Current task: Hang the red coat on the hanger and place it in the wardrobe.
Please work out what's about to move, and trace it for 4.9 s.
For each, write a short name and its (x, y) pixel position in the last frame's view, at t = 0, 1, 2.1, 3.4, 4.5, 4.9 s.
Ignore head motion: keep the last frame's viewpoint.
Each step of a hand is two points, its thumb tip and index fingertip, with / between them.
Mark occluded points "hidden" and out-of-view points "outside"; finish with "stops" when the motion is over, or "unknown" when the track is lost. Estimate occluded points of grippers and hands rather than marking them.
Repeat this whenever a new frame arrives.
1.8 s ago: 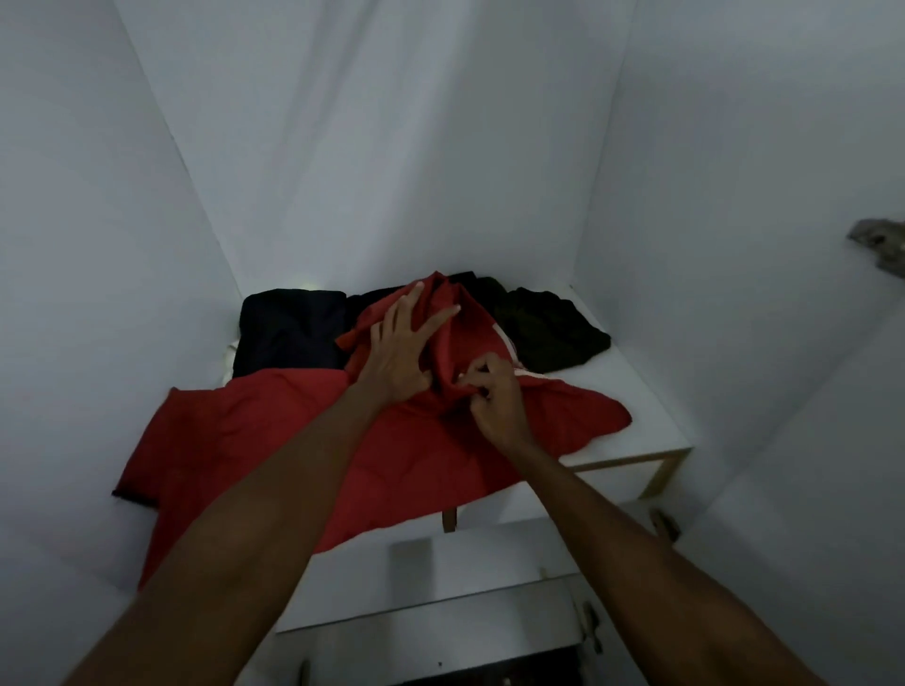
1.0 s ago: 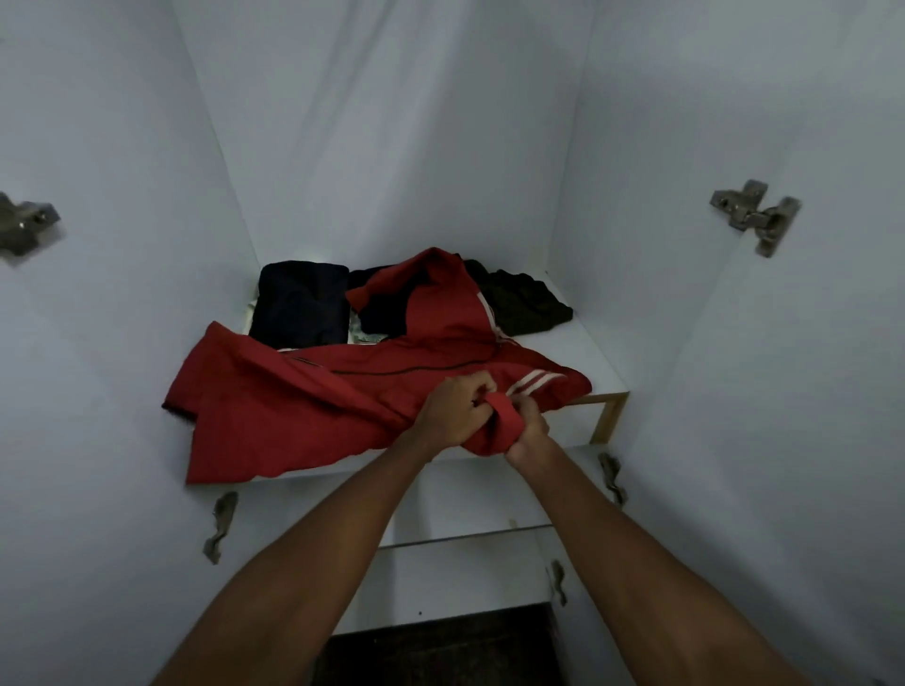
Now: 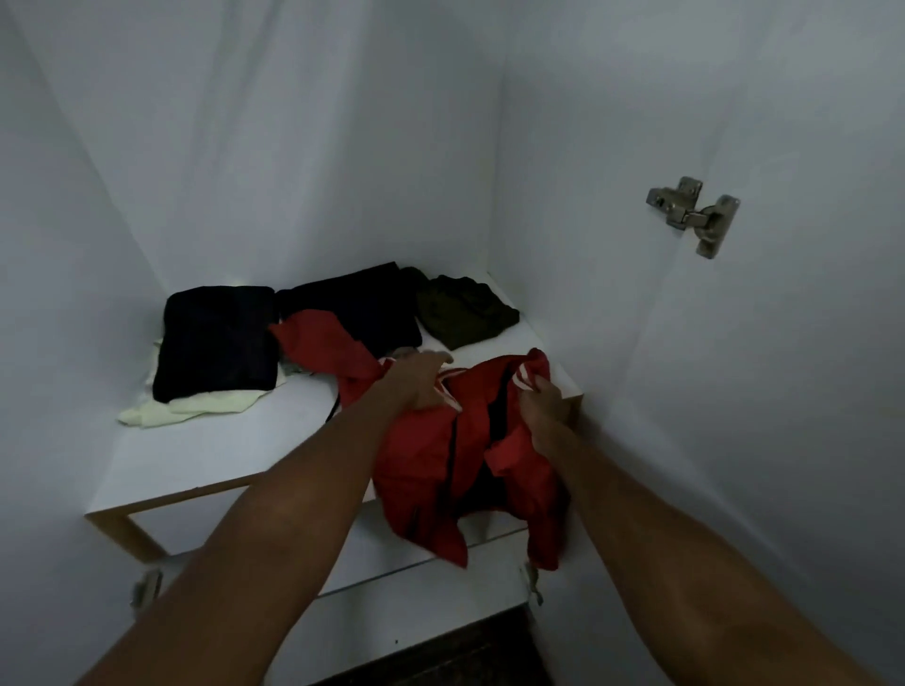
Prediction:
red jacket with white stripes: (452, 446) (412, 615) (343, 354) (342, 374) (328, 402) (350, 375)
left hand: (454, 408)/(445, 361) (354, 576)/(343, 579) (195, 235)/(195, 237) (345, 335)/(333, 313) (388, 397)/(389, 375) (420, 362)/(404, 353)
right hand: (519, 368)/(515, 378) (516, 435)/(499, 413) (428, 209)/(414, 172) (348, 321)/(360, 333) (403, 402)/(416, 386) (503, 278)/(507, 271)

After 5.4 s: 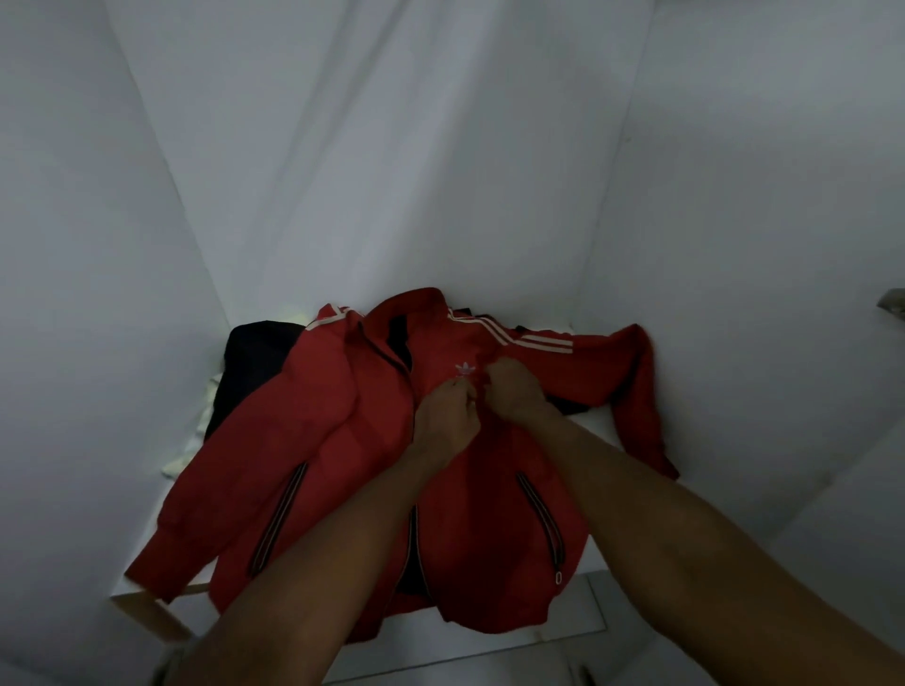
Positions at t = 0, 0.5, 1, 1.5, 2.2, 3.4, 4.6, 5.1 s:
red jacket with white stripes: (403, 446) (403, 471) (378, 461) (398, 466) (426, 457) (645, 124) stops
blue plastic hanger: hidden hidden hidden hidden hidden outside outside (521, 180)
left hand: (466, 406)/(469, 396) (324, 372)/(295, 362) (161, 322)/(162, 304) (389, 359)/(366, 392) (389, 343)/(379, 335) outside outside (496, 246)/(467, 253)
right hand: (486, 388)/(488, 387) (355, 381)/(367, 373) (323, 360)/(325, 344) (391, 364)/(406, 362) (469, 345)/(478, 344) outside outside (569, 230)/(557, 232)

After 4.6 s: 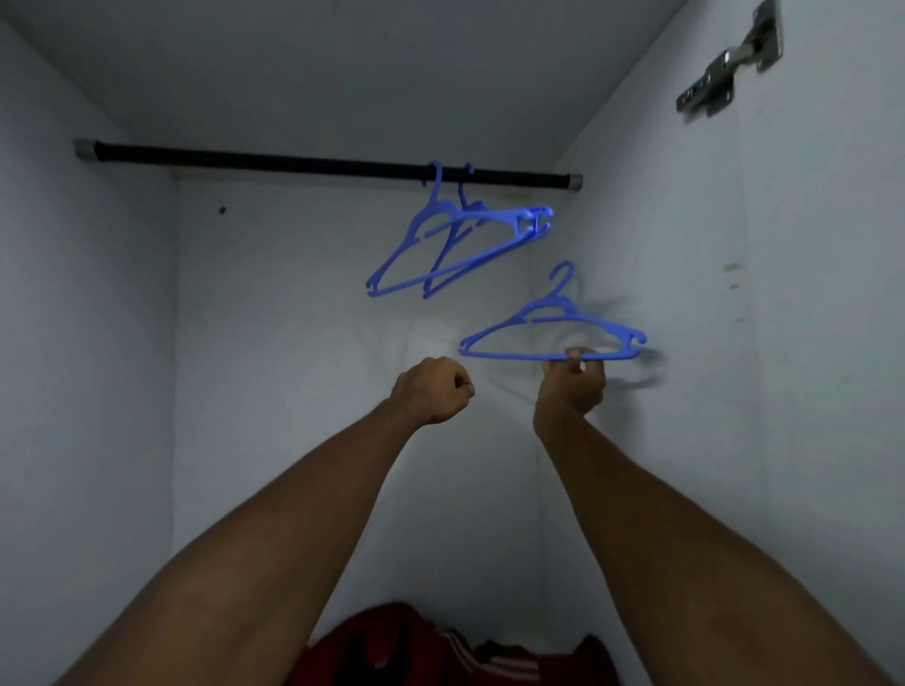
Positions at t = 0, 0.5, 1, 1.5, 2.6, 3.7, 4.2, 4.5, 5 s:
red jacket with white stripes: (424, 651) (424, 651) (424, 651) outside outside outside outside outside (336, 678)
blue plastic hanger: (554, 325) (453, 540) outside outside outside outside (371, 685) (390, 656) (386, 675)
left hand: (464, 392)/(468, 399) (433, 608)/(413, 613) outside outside outside outside outside outside outside
right hand: (573, 360)/(565, 356) (500, 582)/(489, 586) outside outside (423, 677)/(419, 670) outside outside outside outside

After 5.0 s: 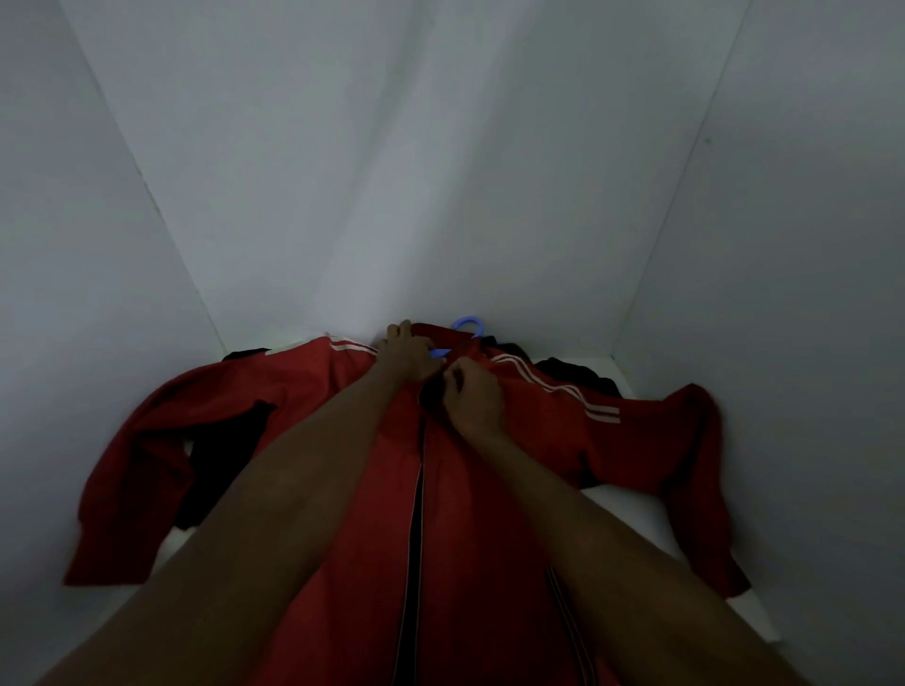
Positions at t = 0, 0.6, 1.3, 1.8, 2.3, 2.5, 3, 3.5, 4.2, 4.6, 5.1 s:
red jacket with white stripes: (431, 509) (438, 491) (427, 485) (437, 595) outside outside outside hidden outside outside outside
blue plastic hanger: (452, 344) (450, 318) (434, 304) (444, 378) outside outside outside hidden outside outside outside
left hand: (445, 361)/(432, 348) (433, 331)/(418, 341) (413, 296)/(405, 303) (404, 376)/(394, 375) outside outside outside outside outside outside outside
right hand: (454, 381)/(451, 385) (479, 348)/(482, 354) (496, 350)/(489, 346) (559, 437)/(550, 417) outside outside outside unknown

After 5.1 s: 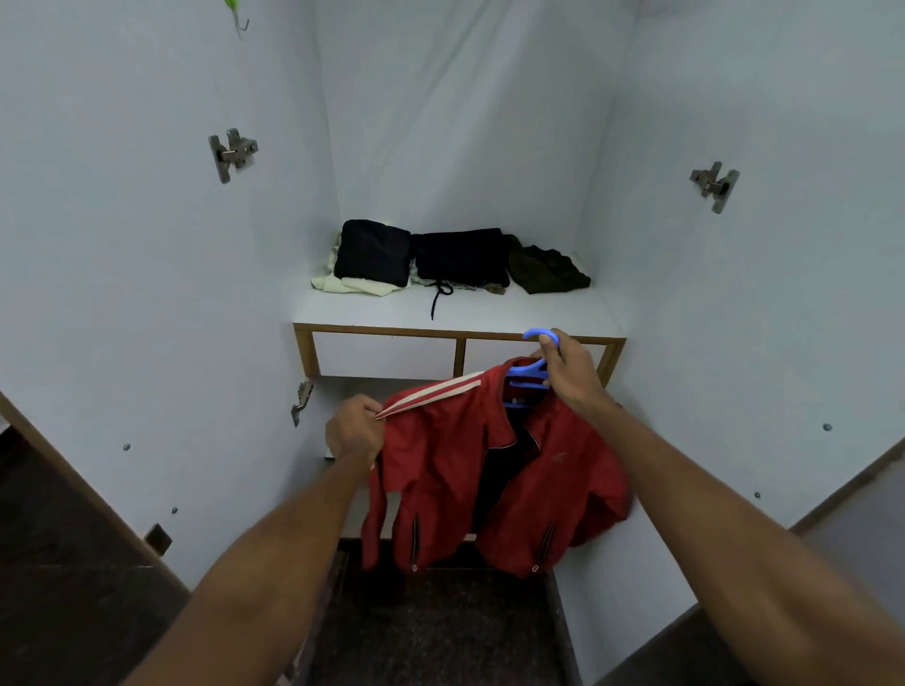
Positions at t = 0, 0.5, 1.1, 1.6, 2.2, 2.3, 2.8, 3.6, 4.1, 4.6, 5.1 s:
red jacket with white stripes: (488, 460) (479, 457) (486, 481) (481, 498) (478, 484) (476, 479) (478, 458) (503, 303) (612, 156) (681, 60) outside
blue plastic hanger: (529, 371) (529, 372) (527, 375) (493, 372) (493, 372) (483, 363) (479, 346) (528, 143) outside outside outside
left hand: (376, 420)/(380, 413) (386, 421)/(394, 412) (414, 413)/(404, 392) (478, 383)/(492, 361) (478, 369)/(483, 357) (467, 362)/(473, 347) (461, 338)/(473, 325) (502, 180)/(492, 149) (619, 9)/(608, 23) outside outside
right hand: (543, 333)/(530, 336) (543, 335)/(533, 342) (539, 336)/(530, 343) (497, 342)/(481, 353) (520, 369)/(519, 359) (515, 355)/(510, 347) (492, 359)/(507, 352) (578, 207)/(580, 202) outside outside outside

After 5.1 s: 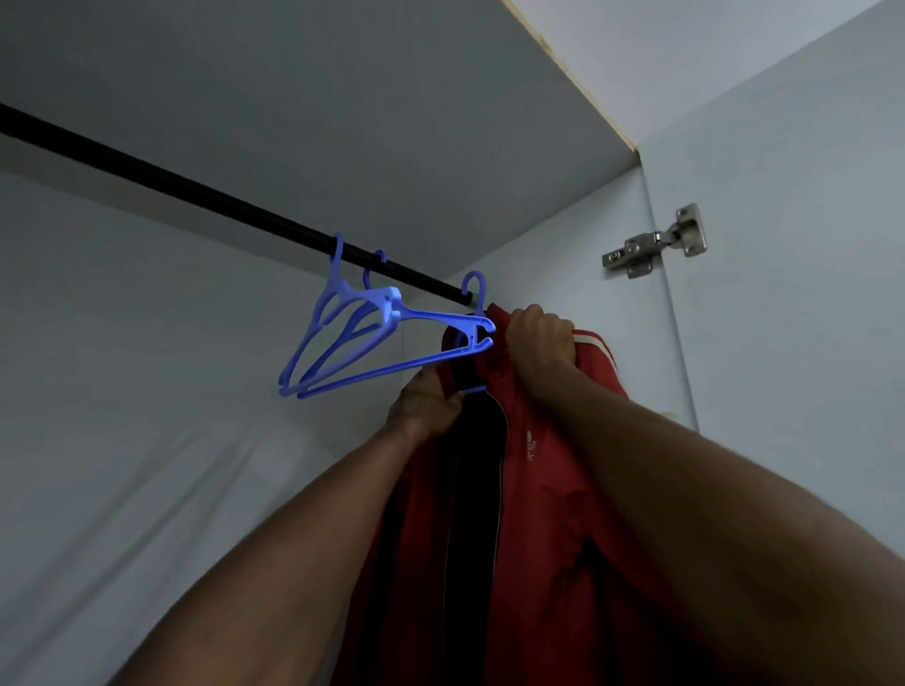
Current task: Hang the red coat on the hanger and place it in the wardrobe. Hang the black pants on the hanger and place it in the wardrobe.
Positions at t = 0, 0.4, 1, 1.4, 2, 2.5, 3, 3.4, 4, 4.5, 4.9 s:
red jacket with white stripes: (495, 509) (458, 494) (474, 506) (497, 541) outside stops
blue plastic hanger: (474, 311) (451, 320) (456, 319) (456, 319) hidden hidden hidden hidden hidden hidden hidden
left hand: (463, 391)/(449, 365) (445, 392)/(424, 365) (443, 390)/(448, 391) (463, 489)/(453, 493) outside outside outside outside outside outside outside
right hand: (524, 325)/(528, 325) (487, 331)/(484, 320) (443, 392)/(453, 393) (444, 518)/(456, 514) outside outside outside outside outside outside outside

